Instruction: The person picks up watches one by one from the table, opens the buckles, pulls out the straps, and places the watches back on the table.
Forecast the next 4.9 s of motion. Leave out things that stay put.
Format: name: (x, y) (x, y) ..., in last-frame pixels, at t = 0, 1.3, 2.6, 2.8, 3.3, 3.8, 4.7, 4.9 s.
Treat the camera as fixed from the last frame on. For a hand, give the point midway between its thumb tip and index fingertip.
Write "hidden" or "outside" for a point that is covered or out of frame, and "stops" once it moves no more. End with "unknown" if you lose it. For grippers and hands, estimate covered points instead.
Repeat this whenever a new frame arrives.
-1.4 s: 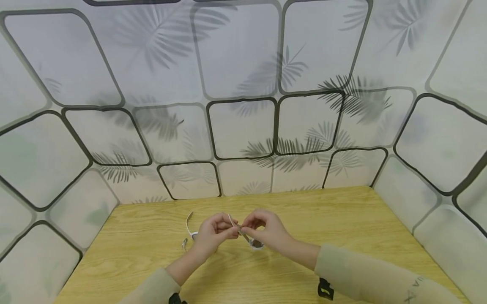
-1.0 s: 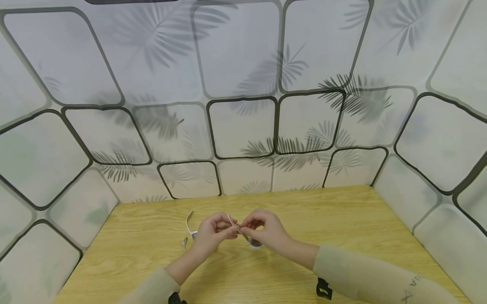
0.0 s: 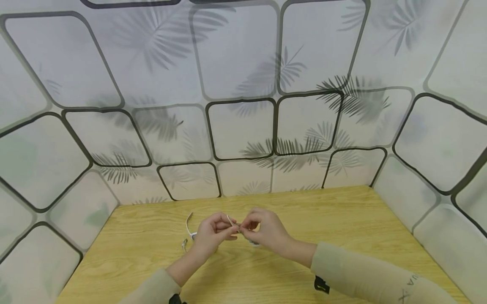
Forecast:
white wristwatch: (254, 243) (253, 232) (254, 244) (254, 244) (255, 245) (254, 247) stops

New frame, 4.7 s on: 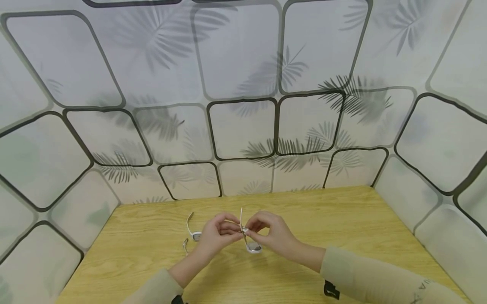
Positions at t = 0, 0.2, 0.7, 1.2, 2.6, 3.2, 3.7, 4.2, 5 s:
white wristwatch: (254, 248) (254, 250) (252, 251) (251, 251) (245, 249) (242, 249) (238, 248) (234, 250) (222, 266)
left hand: (241, 229) (242, 231) (242, 232) (242, 234) (231, 232) (226, 232) (221, 234) (215, 235) (203, 251)
right hand: (246, 231) (246, 231) (247, 232) (246, 230) (255, 221) (258, 222) (258, 225) (256, 230) (247, 247)

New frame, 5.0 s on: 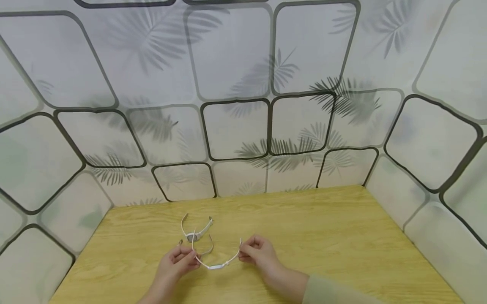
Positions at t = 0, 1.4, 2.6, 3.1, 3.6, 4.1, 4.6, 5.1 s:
white wristwatch: (216, 266) (198, 288) (193, 290) stops
left hand: (197, 252) (179, 277) (176, 279) (175, 277) (173, 274) (174, 265) (180, 252) (192, 244)
right hand: (241, 247) (221, 265) (217, 265) (218, 265) (225, 262) (238, 253) (251, 243) (264, 233)

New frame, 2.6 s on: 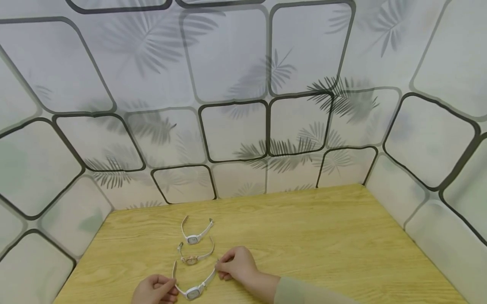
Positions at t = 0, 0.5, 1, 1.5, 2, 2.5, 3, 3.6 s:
left hand: (177, 281) (176, 279) (174, 276) (174, 267) (180, 255) (192, 246) (197, 241) (198, 233)
right hand: (217, 266) (218, 266) (226, 263) (238, 254) (251, 244) (264, 234) (277, 225) (285, 216)

